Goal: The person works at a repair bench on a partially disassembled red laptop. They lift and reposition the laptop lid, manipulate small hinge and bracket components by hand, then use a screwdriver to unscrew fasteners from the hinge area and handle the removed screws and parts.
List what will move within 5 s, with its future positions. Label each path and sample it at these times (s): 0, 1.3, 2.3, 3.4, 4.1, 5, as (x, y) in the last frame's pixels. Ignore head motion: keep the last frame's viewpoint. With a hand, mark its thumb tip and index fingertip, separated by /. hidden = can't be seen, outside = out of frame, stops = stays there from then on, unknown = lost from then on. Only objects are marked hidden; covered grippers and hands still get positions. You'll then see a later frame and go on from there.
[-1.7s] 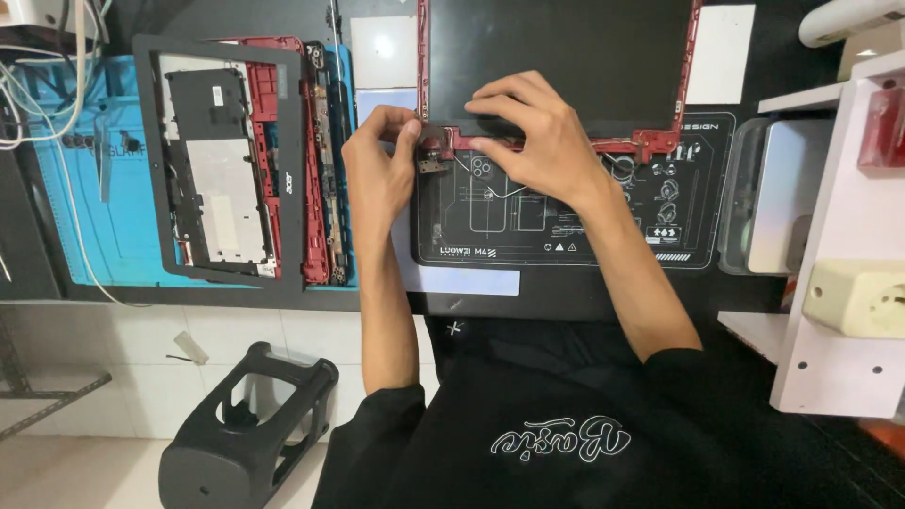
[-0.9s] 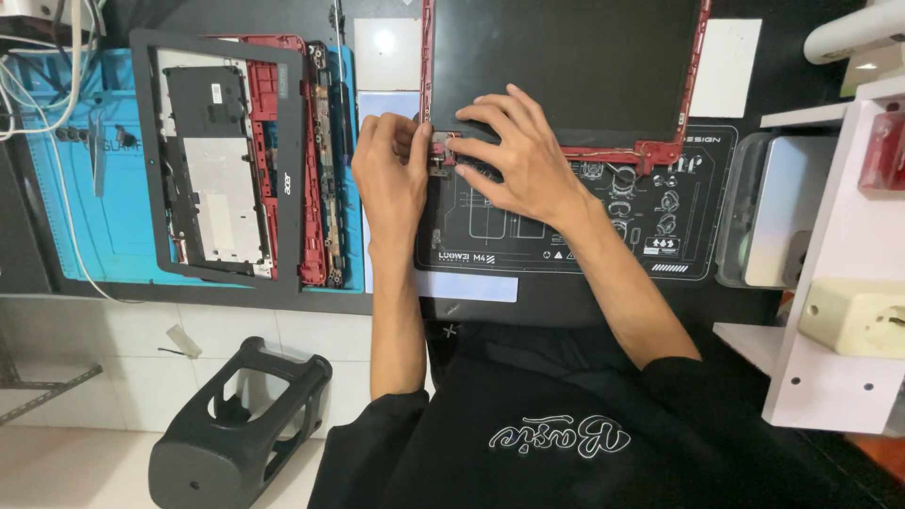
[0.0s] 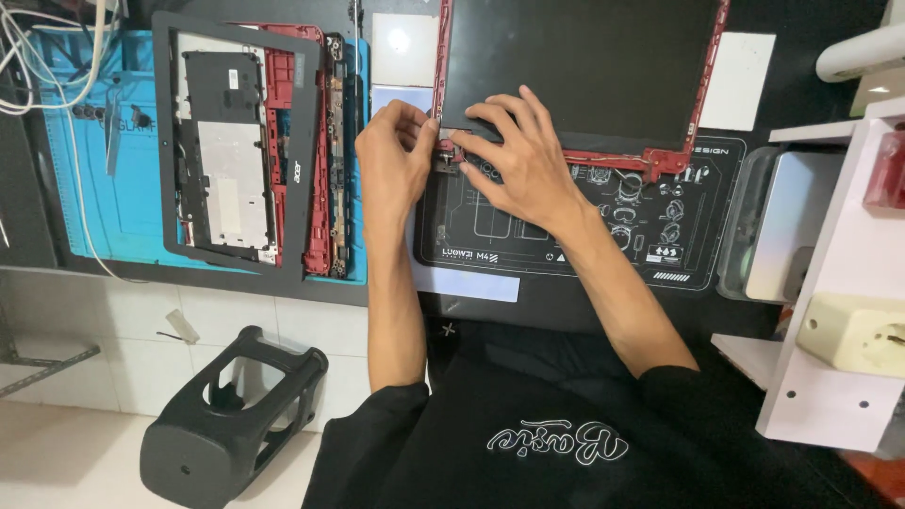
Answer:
black and blue screwdriver: (358, 54) (358, 54) (363, 95) (361, 64) (427, 31) (431, 48)
left hand: (432, 123)/(422, 125) (378, 163)/(355, 138) (375, 135)/(358, 129) (282, 63)/(299, 72) outside (378, 6)/(387, 17)
right hand: (467, 170)/(456, 138) (463, 169)/(451, 138) (466, 168)/(452, 137) (468, 164)/(465, 136) (534, 98)/(535, 83) (533, 96)/(533, 85)

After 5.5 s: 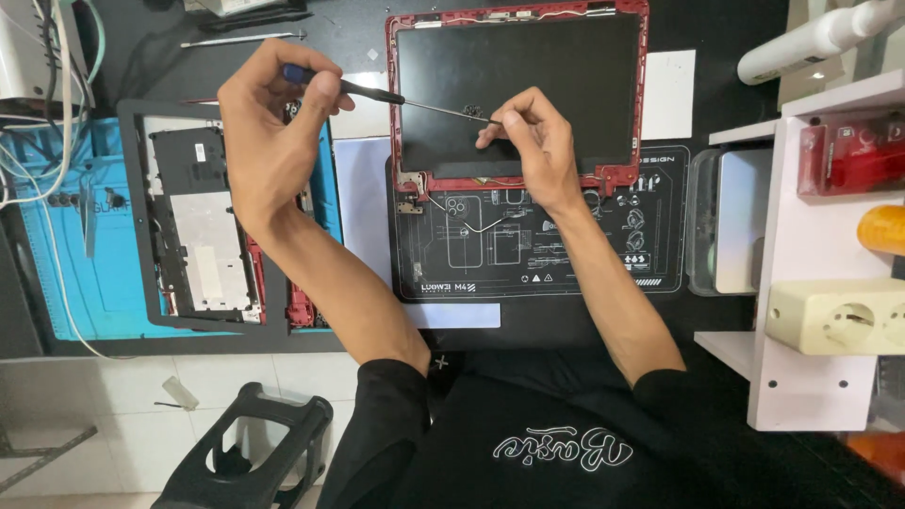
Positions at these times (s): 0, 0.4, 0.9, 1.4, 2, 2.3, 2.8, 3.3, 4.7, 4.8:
black and blue screwdriver: (385, 96) (374, 95) (374, 98) (361, 128) (329, 136) (333, 136) (350, 151) (376, 151) (372, 110) (400, 97)
left hand: (339, 79)/(333, 77) (316, 61)/(314, 67) (322, 70)/(316, 74) (325, 101)/(313, 108) (309, 109)/(291, 119) (318, 104)/(300, 115) (345, 141)/(337, 137) (370, 154)/(340, 133) (365, 114)/(350, 115) (384, 89)/(367, 90)
right hand: (508, 113)/(500, 123) (497, 119)/(493, 118) (490, 125)/(491, 119) (471, 149)/(471, 127) (420, 220)/(408, 181) (420, 219)/(409, 181) (420, 216)/(410, 179) (418, 214)/(408, 178) (440, 175)/(440, 120) (468, 144)/(469, 101)

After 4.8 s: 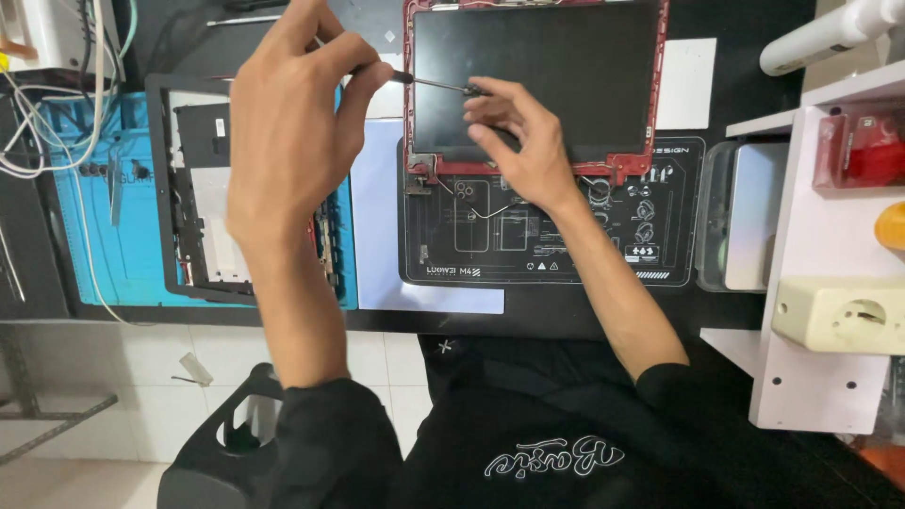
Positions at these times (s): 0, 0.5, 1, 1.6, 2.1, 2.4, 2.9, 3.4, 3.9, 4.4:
black and blue screwdriver: (402, 78) (433, 76) (426, 85) (422, 88) (410, 91) (409, 92) (369, 115) (349, 159) (361, 159) (389, 159)
left hand: (386, 70)/(369, 70) (411, 62)/(406, 71) (406, 76)/(402, 85) (401, 80)/(395, 89) (385, 83)/(380, 91) (388, 86)/(380, 88) (355, 112)/(339, 116) (342, 151)/(320, 160) (357, 148)/(333, 160) (366, 162)/(357, 154)
right hand: (474, 132)/(475, 88) (517, 85)/(518, 72) (513, 92)/(520, 79) (521, 88)/(521, 79) (519, 91)/(527, 81) (516, 91)/(522, 82) (479, 118)/(486, 82) (472, 126)/(473, 113) stops

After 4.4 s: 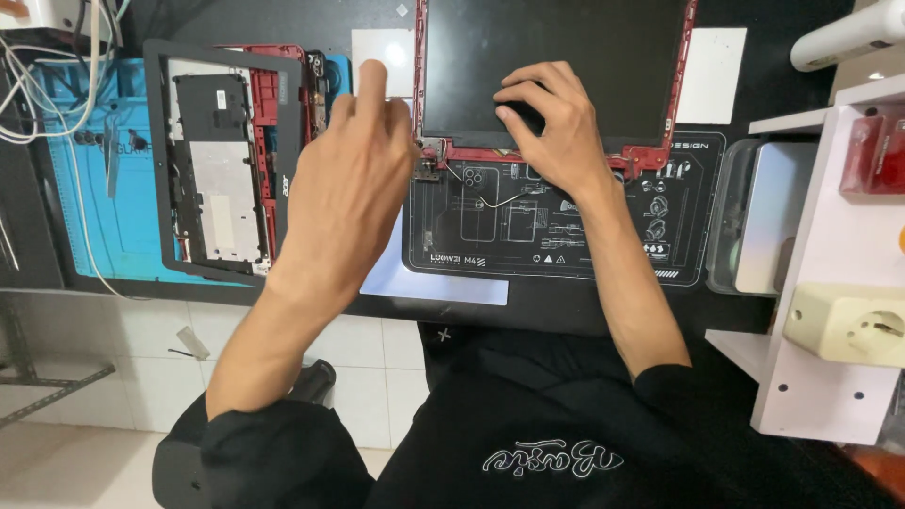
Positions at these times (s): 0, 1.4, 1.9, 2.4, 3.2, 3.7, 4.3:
black and blue screwdriver: (417, 147) (413, 149) (418, 150) (423, 64) (427, 91) (424, 92) (415, 92)
left hand: (393, 149)/(385, 140) (392, 141)/(361, 143) (374, 142)/(374, 134) (404, 59)/(395, 62) (401, 76)/(396, 87) (402, 76)/(397, 93) (385, 75)/(382, 93)
right hand: (502, 112)/(503, 102) (506, 110)/(503, 103) (505, 108)/(502, 100) (522, 91)/(523, 63) (514, 96)/(519, 81) (511, 101)/(512, 88) (528, 87)/(532, 79)

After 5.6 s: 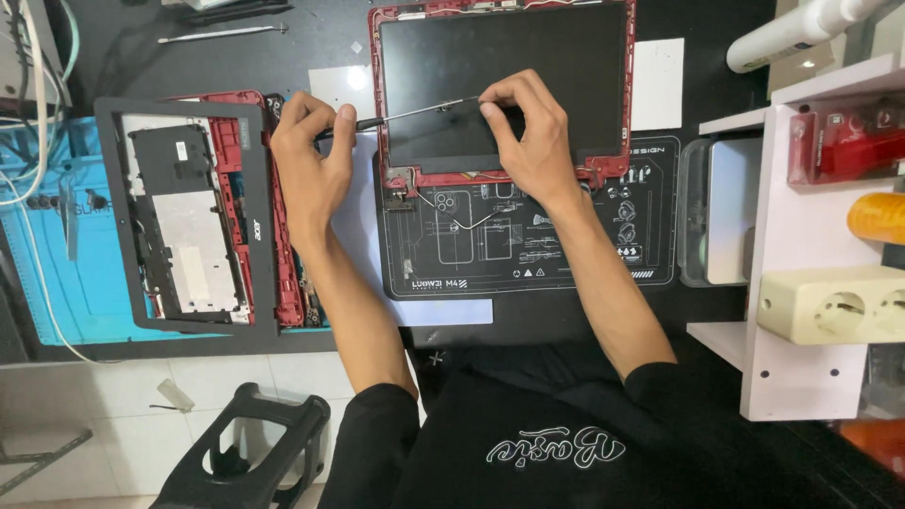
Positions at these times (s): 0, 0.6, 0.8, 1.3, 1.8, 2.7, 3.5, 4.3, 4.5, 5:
black and blue screwdriver: (376, 122) (378, 128) (377, 129) (367, 138) (367, 141) (370, 145) (375, 144) (376, 155) (376, 173) (371, 183)
left hand: (351, 114)/(343, 132) (351, 117)/(344, 135) (351, 117)/(339, 134) (340, 128)/(328, 144) (337, 131)/(320, 150) (353, 146)/(329, 143) (358, 145)/(336, 142) (357, 156)/(334, 157) (366, 170)/(337, 177) (367, 183)/(344, 182)
right hand: (486, 107)/(490, 101) (488, 109)/(490, 104) (486, 109)/(489, 104) (484, 114)/(486, 109) (482, 121)/(484, 116) (472, 130)/(474, 124) (476, 128)/(477, 123) (467, 139)/(468, 134) (454, 161)/(453, 148) (444, 168)/(439, 150)

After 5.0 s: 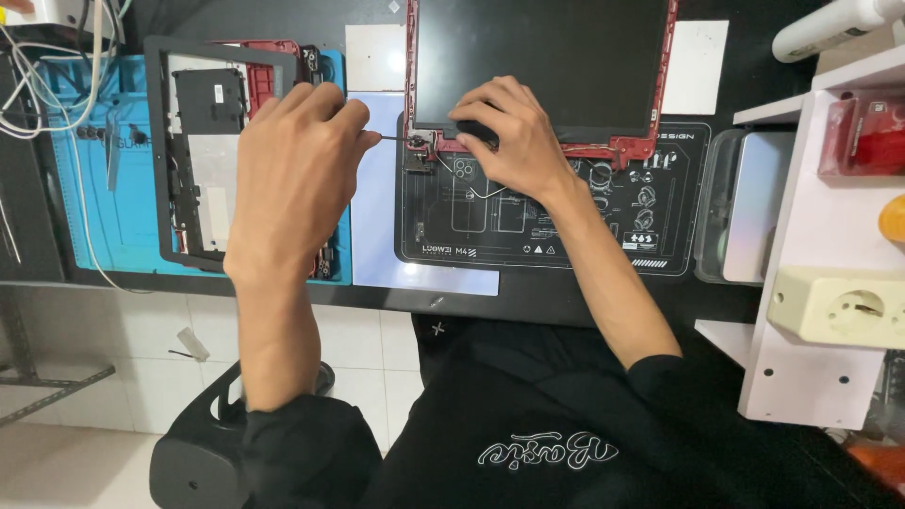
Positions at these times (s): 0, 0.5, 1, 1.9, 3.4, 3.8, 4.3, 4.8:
black and blue screwdriver: (383, 137) (393, 139) (416, 141) hidden hidden hidden (380, 144) (470, 140)
left hand: (379, 137)/(356, 132) (381, 137)/(376, 128) (375, 142)/(375, 137) (390, 139)/(391, 129) (398, 142)/(389, 135) (395, 150)/(395, 138) (372, 150)/(354, 150) (453, 161)/(466, 171)
right hand: (462, 138)/(458, 119) (462, 140)/(458, 120) (459, 142)/(459, 126) (458, 141)/(458, 126) (553, 144)/(554, 126) (547, 166)/(548, 154) (559, 163)/(559, 159) (540, 159)/(548, 155)

